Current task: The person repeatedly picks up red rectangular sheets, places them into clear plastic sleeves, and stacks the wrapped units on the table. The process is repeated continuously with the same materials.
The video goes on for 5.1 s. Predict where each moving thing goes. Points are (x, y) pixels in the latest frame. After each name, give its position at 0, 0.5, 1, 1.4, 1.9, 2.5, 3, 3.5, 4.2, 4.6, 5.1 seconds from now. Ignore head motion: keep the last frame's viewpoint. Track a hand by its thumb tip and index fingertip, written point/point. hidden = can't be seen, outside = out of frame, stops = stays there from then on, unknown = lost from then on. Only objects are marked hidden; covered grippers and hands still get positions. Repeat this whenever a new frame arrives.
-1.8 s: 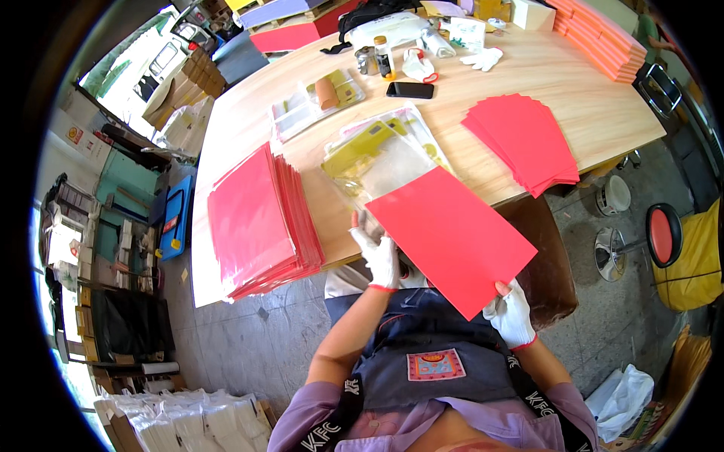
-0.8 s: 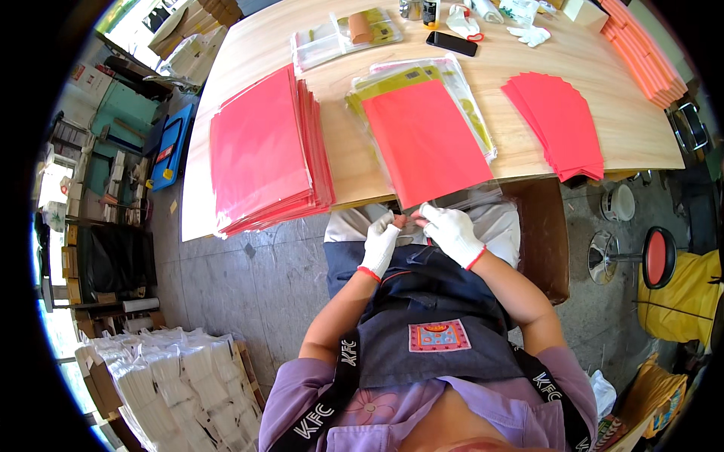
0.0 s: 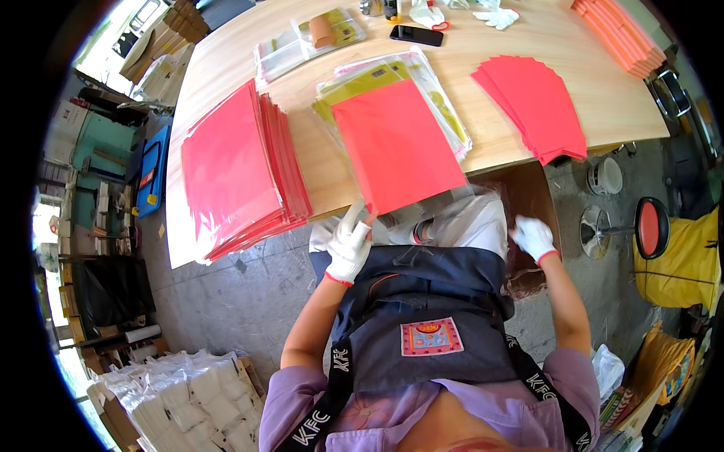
red rectangular sheet: (397, 145) (386, 157) (281, 149) (230, 161) stops
clear plastic sleeve: (397, 147) (386, 157) (281, 149) (230, 161) stops
red rectangular sheet: hidden hidden hidden hidden (550, 116) (550, 105) (460, 209) (448, 188) (432, 192) (421, 203) (388, 142)
clear plastic sleeve: hidden hidden hidden hidden (394, 128) (390, 117) (379, 122) (368, 117) (381, 148) (389, 158) (388, 145)
left hand: (368, 228)/(370, 217) (359, 220)/(353, 213) (244, 241)/(239, 222) (201, 254)/(188, 242) (354, 240)/(350, 221) (372, 166)/(378, 155) (350, 166)/(358, 151) (352, 161)/(367, 151) (388, 197)/(400, 190) (392, 217)/(410, 212) (395, 224)/(400, 218)
right hand: (517, 237)/(522, 231) (449, 186)/(457, 193) (368, 186)/(368, 192) (305, 164)/(313, 176) (552, 159)/(546, 162) (565, 132)/(563, 130) (522, 230)/(510, 225) (502, 231)/(494, 221) (475, 235)/(467, 228) (453, 255)/(445, 247) (428, 215)/(417, 208)

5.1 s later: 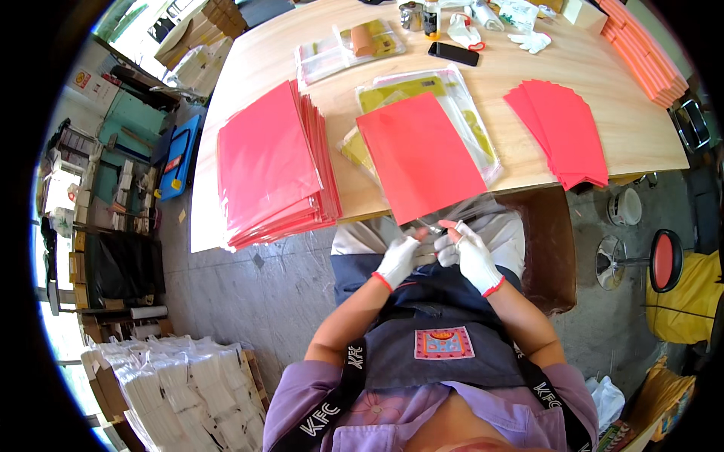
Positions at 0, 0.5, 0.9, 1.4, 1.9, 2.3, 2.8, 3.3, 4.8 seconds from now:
red rectangular sheet: (420, 156) (421, 154) (416, 161) (416, 157) (418, 161) (417, 159) (405, 173) (261, 138) (265, 154)
clear plastic sleeve: (420, 158) (420, 157) (415, 163) (416, 159) (418, 163) (417, 159) (405, 173) (261, 138) (265, 154)
left hand: (419, 236)/(425, 230) (395, 235)/(402, 234) (385, 235)/(391, 238) (390, 230)/(396, 233) (393, 236)/(393, 241) (395, 235)/(399, 226) (375, 231)/(371, 217) (232, 223)/(225, 203) (415, 173)/(417, 159)
right hand: (453, 229)/(442, 222) (409, 237)/(413, 231) (553, 226)/(553, 228) (403, 239)/(407, 231) (547, 280)/(552, 278) (485, 226)/(485, 205) (480, 199)/(480, 211) (348, 169)/(348, 176) (591, 155)/(585, 152)

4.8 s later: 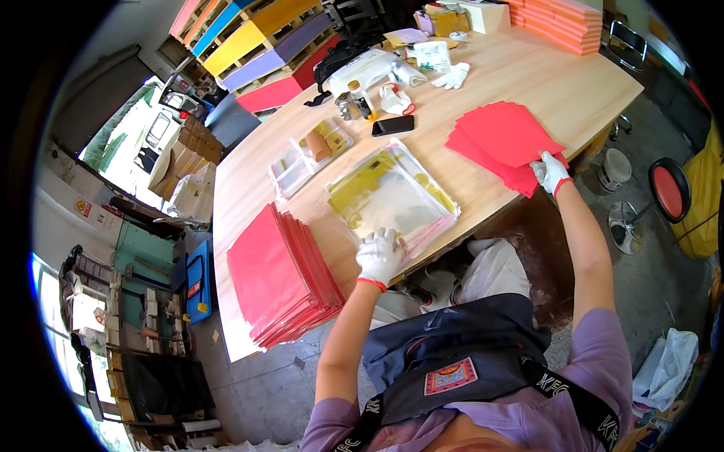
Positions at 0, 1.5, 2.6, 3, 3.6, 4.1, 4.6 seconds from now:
red rectangular sheet: (515, 136) (438, 256) (437, 272) (388, 227) (389, 227) (389, 231) (387, 237)
clear plastic sleeve: (387, 203) (375, 212) (410, 246) (388, 229) (390, 229) (391, 233) (387, 237)
left hand: (393, 246)/(391, 234) (382, 262)/(359, 249) (419, 295)/(427, 286) (416, 291)/(423, 284) (387, 298)/(394, 299) (382, 306)/(378, 302) (380, 298)/(377, 297)
right hand: (543, 149)/(537, 150) (488, 286)/(477, 285) (473, 309)/(467, 303) (431, 272)/(422, 269) (398, 297)/(400, 291) (557, 263)/(560, 260) (443, 252)/(445, 240)

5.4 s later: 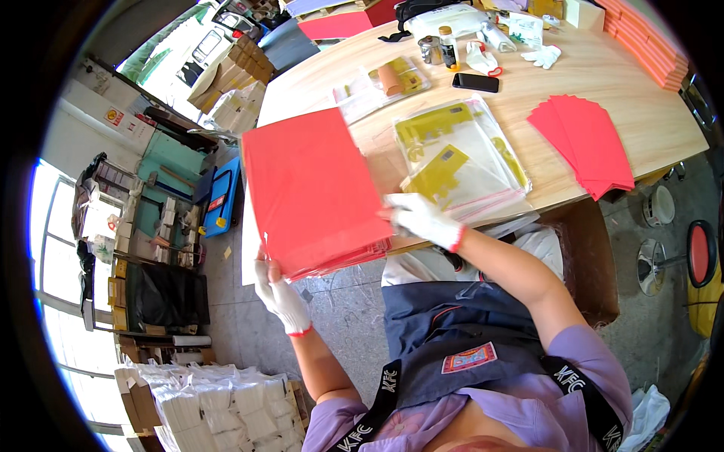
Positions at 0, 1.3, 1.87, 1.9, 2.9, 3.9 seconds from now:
red rectangular sheet: hidden (604, 147) (604, 147) (604, 147) (604, 147) (584, 158)
clear plastic sleeve: (466, 192) (457, 178) (469, 162) (472, 162) (453, 160) (450, 160)
left hand: (276, 264)/(272, 246) (429, 138)/(424, 132) (468, 182)/(468, 162) (472, 196)/(474, 177) (449, 203)/(449, 182) (447, 201)/(447, 191)
right hand: (387, 216)/(387, 219) (575, 222)/(572, 224) (581, 183)/(585, 178) (582, 183)/(586, 178) (542, 230)/(536, 231) (613, 194)/(612, 189)

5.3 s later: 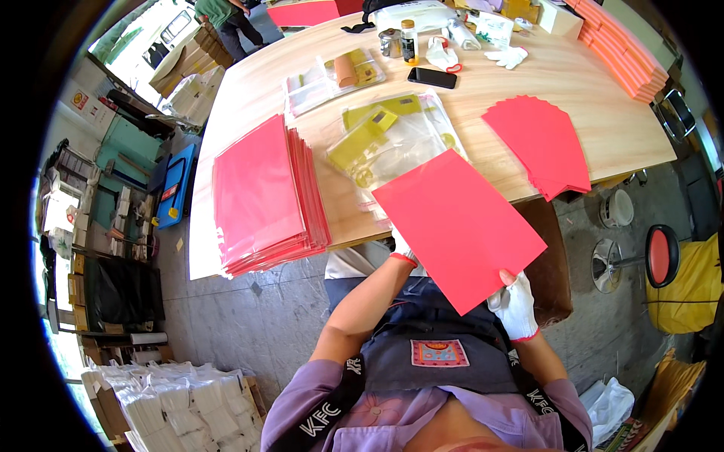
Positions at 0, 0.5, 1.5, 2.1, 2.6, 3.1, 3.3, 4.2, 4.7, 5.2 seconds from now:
red rectangular sheet: (459, 226) (449, 237) (434, 232) (401, 179) (402, 176) (399, 184) (398, 184) (399, 184) (391, 190) (387, 188)
clear plastic sleeve: (390, 164) (396, 176) (410, 198) (402, 181) (402, 179) (399, 186) (398, 186) (399, 187) (391, 190) (387, 188)
left hand: (405, 210)/(416, 202) (408, 236)/(416, 229) (409, 250)/(415, 244) (389, 257)/(395, 249) (378, 252)/(385, 251) (372, 257)/(377, 258) (371, 255)/(377, 255) (367, 263)/(362, 257) (373, 251)/(369, 249) (353, 228)/(349, 210)
right hand: (506, 270)/(498, 261) (486, 288)/(482, 282) (464, 287)/(461, 280) (422, 254)/(414, 248) (392, 254)/(396, 251) (500, 250)/(498, 249) (423, 261)/(419, 254) (518, 285)/(524, 286) (448, 222)/(458, 219) (447, 225)/(447, 234)

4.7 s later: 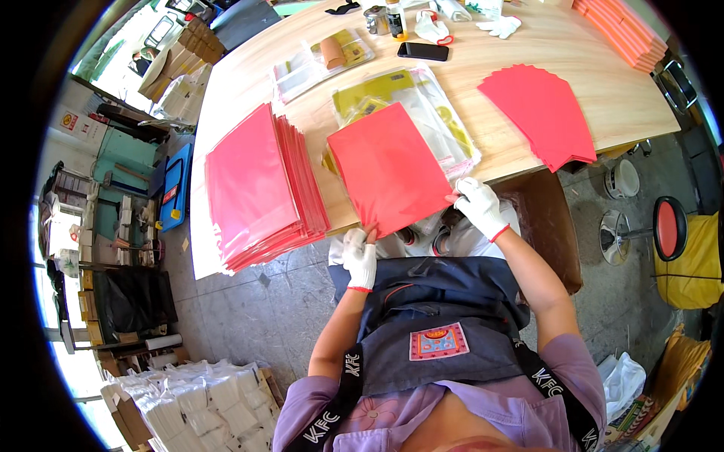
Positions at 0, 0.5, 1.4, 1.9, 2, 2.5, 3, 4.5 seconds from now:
red rectangular sheet: (389, 169) (383, 169) (248, 184) stops
clear plastic sleeve: (389, 169) (383, 169) (248, 184) stops
red rectangular sheet: hidden hidden (555, 117) (553, 117) (553, 116) (518, 134) (470, 203) (415, 184)
clear plastic sleeve: hidden hidden (391, 162) (395, 146) (392, 139) (384, 140) (382, 138) (402, 169)
left hand: (375, 234)/(371, 232) (351, 213)/(345, 194) (289, 282)/(273, 272) (400, 185)/(400, 164) (390, 175)/(391, 160) (383, 189)/(385, 175) (378, 183)/(384, 178) (420, 232)/(425, 224)
right hand: (450, 199)/(460, 195) (449, 202)/(450, 211) (536, 158)/(532, 156) (580, 149)/(577, 154) (580, 144)/(578, 148) (574, 167)/(567, 162) (531, 233)/(523, 228) (460, 233)/(455, 222)

